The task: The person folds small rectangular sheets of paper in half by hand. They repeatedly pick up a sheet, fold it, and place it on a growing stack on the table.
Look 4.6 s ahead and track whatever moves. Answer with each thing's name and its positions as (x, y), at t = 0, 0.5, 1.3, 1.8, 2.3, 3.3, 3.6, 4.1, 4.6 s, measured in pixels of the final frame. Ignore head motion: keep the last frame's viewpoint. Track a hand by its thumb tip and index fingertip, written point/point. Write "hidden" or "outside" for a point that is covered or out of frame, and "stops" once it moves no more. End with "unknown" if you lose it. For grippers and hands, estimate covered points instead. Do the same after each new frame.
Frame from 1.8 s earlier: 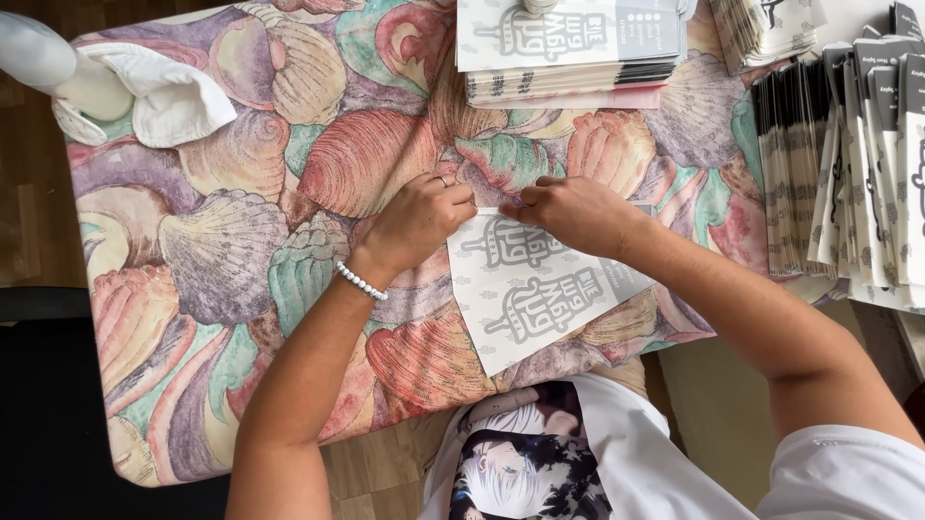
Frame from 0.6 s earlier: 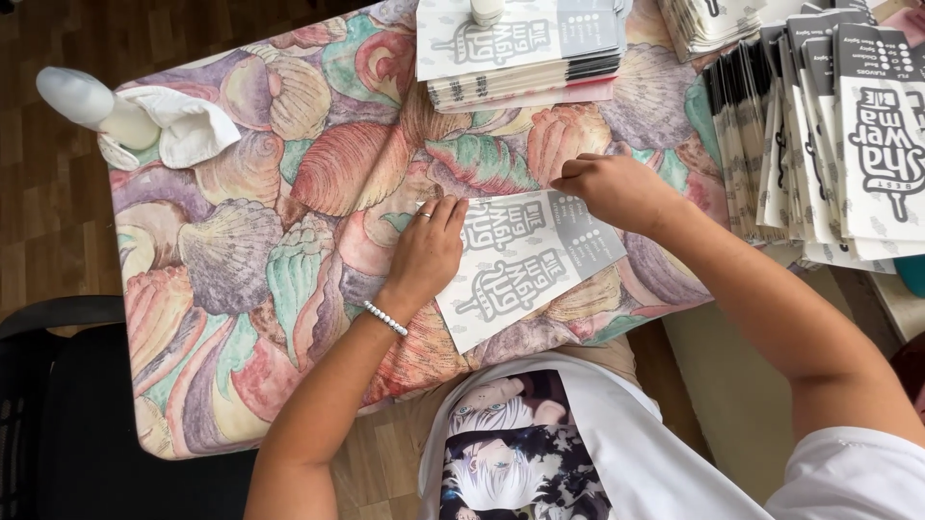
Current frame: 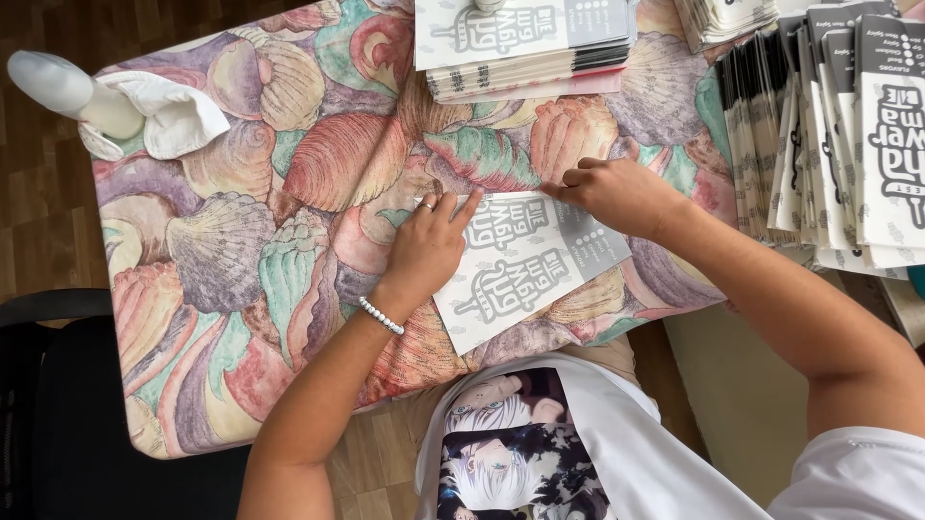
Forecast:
printed paper wrapper sheet: (517, 264) (521, 263) (517, 263) (513, 261) (512, 259) (510, 261) (515, 263) (523, 267) (506, 197)
left hand: (455, 232)/(476, 194) (461, 224)/(498, 197) (466, 227)/(481, 193) (451, 228)/(452, 199) (450, 228)/(462, 195) (454, 230)/(461, 198) (452, 222)/(462, 197) (521, 230)/(521, 206) (454, 234)/(458, 219)
right hand: (574, 193)/(556, 194) (578, 191)/(539, 192) (527, 210)/(523, 211) (592, 199)/(592, 200) (497, 212)/(493, 210) (521, 208)/(517, 205) (590, 191)/(588, 196) (631, 202)/(668, 156) (569, 193)/(573, 205)

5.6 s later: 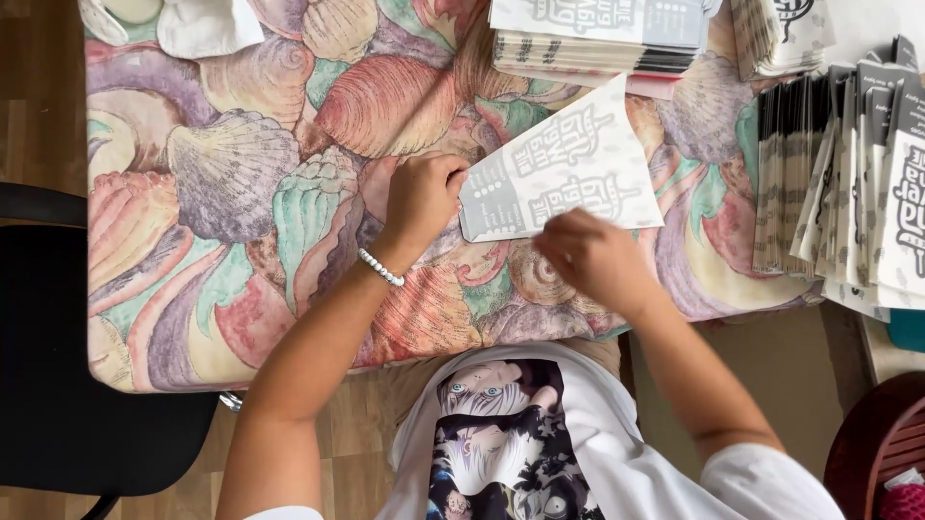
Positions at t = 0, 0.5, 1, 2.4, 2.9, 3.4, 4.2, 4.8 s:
printed paper wrapper sheet: (564, 173) (577, 196) stops
left hand: (465, 173)/(470, 168) (492, 234)/(502, 230) (488, 239)/(494, 236) (483, 246)/(492, 246) (488, 245)/(497, 254) (483, 241)/(512, 237) (497, 248)/(524, 241) (488, 245)/(526, 236)
right hand: (534, 247)/(540, 253) (532, 260)/(524, 244) (541, 235)/(537, 236) (604, 235)/(596, 235) (629, 231)/(624, 233) (632, 234)/(628, 233) stops

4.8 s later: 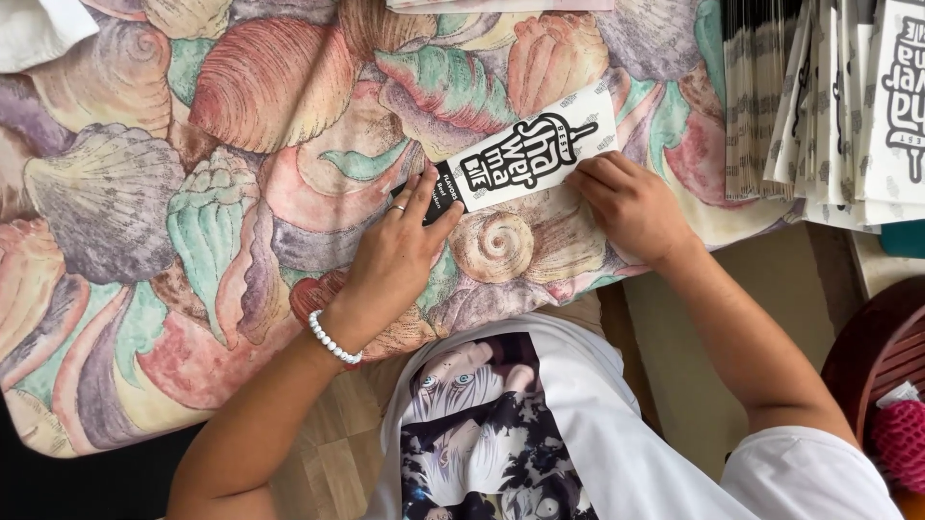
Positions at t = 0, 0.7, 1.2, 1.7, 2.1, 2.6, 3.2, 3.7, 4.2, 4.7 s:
left hand: (416, 233)/(458, 213) (419, 227)/(454, 213) (433, 220)/(456, 221) (424, 223)/(454, 208) (433, 231)/(468, 212) (407, 233)/(453, 208) (416, 237)/(462, 219) (412, 237)/(454, 213) (421, 231)/(448, 213) (426, 208)/(446, 182)
right hand: (581, 182)/(574, 183) (592, 175)/(583, 179) (446, 176)/(457, 181) (618, 77)/(597, 86) (555, 196)/(549, 197) (591, 180)/(579, 180) (575, 188)/(561, 192) (603, 175)/(601, 182) (455, 192)/(434, 174) (608, 96)/(580, 84)

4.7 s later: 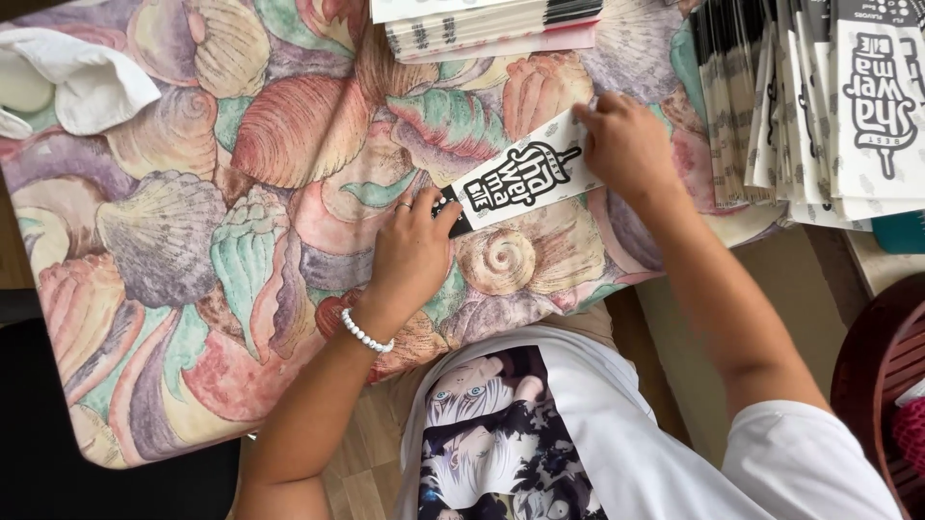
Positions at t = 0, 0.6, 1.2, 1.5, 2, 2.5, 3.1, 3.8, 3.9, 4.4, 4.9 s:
printed paper wrapper sheet: (517, 179) (517, 179) (518, 203) (539, 165) (673, 172) (866, 103) stops
left hand: (437, 229)/(454, 205) (461, 202)/(448, 185) (465, 216)/(471, 211) (465, 173)/(478, 169) (496, 108)/(489, 133) (434, 27)/outside outside outside outside outside outside
right hand: (597, 121)/(571, 112) (540, 212)/(534, 213) (552, 195)/(558, 194) (578, 169)/(599, 114) (684, 117)/(681, 120) outside outside outside outside outside outside

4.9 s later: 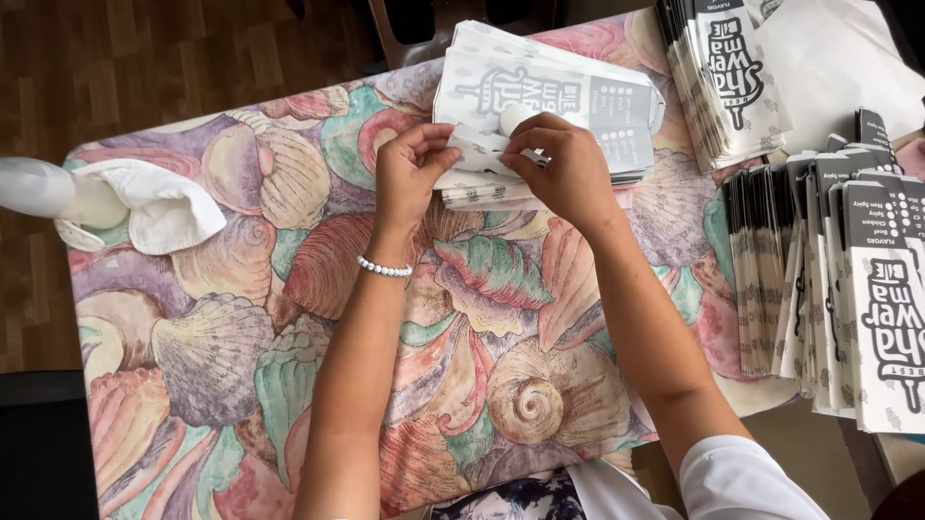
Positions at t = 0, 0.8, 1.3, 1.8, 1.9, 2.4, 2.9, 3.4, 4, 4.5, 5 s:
printed paper wrapper sheet: (538, 144) (529, 123) (555, 82) (503, 208) (501, 218) (496, 249) (487, 239) (489, 229) (478, 234) (514, 325) (520, 344)
small white-capped bottle: (515, 120) (548, 95) (526, 109) (507, 123) stops
left hand: (462, 149)/(452, 124) (452, 134)/(451, 139) (457, 63)/(455, 73) (427, 276)/(423, 271) (424, 295)/(421, 295) (426, 293)/(429, 282) (419, 291)/(426, 290) (422, 286)/(424, 274) (425, 284)/(425, 271) (453, 378)/(451, 357) (440, 300)/(442, 288)
right hand: (508, 159)/(510, 154) (535, 102)/(547, 94) (493, 156)/(508, 120) (577, 196)/(583, 173) (572, 206)/(578, 185) (585, 232)/(592, 212) (555, 246)/(571, 195) (555, 240)/(570, 188) (494, 217)/(516, 168) (515, 261)/(516, 264) (504, 288)/(500, 283)

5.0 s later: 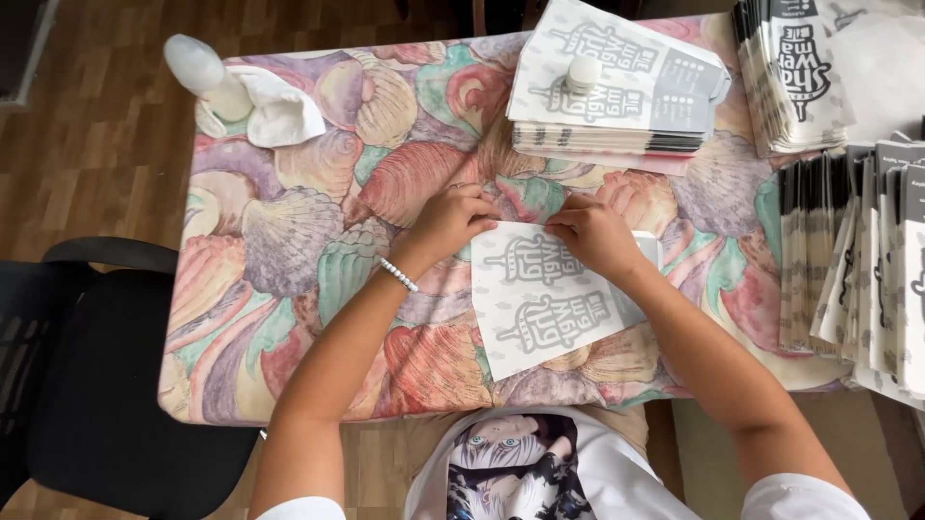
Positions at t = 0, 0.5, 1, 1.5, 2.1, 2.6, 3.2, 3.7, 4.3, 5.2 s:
left hand: (494, 227)/(496, 218) (495, 230)/(491, 227) (485, 227)/(488, 231) (488, 232)/(488, 238) (490, 232)/(485, 240) (454, 222)/(461, 226) (494, 260)/(517, 238) (494, 262)/(521, 231) (499, 259)/(520, 234) (512, 250)/(544, 236)
right hand: (553, 230)/(550, 225) (556, 231)/(556, 231) (567, 233)/(541, 227) (560, 238)/(534, 238) (554, 237)/(520, 231) (554, 240)/(522, 233) (552, 239)/(537, 240) (552, 240)/(540, 240) (636, 230)/(627, 245) (628, 248)/(596, 239)

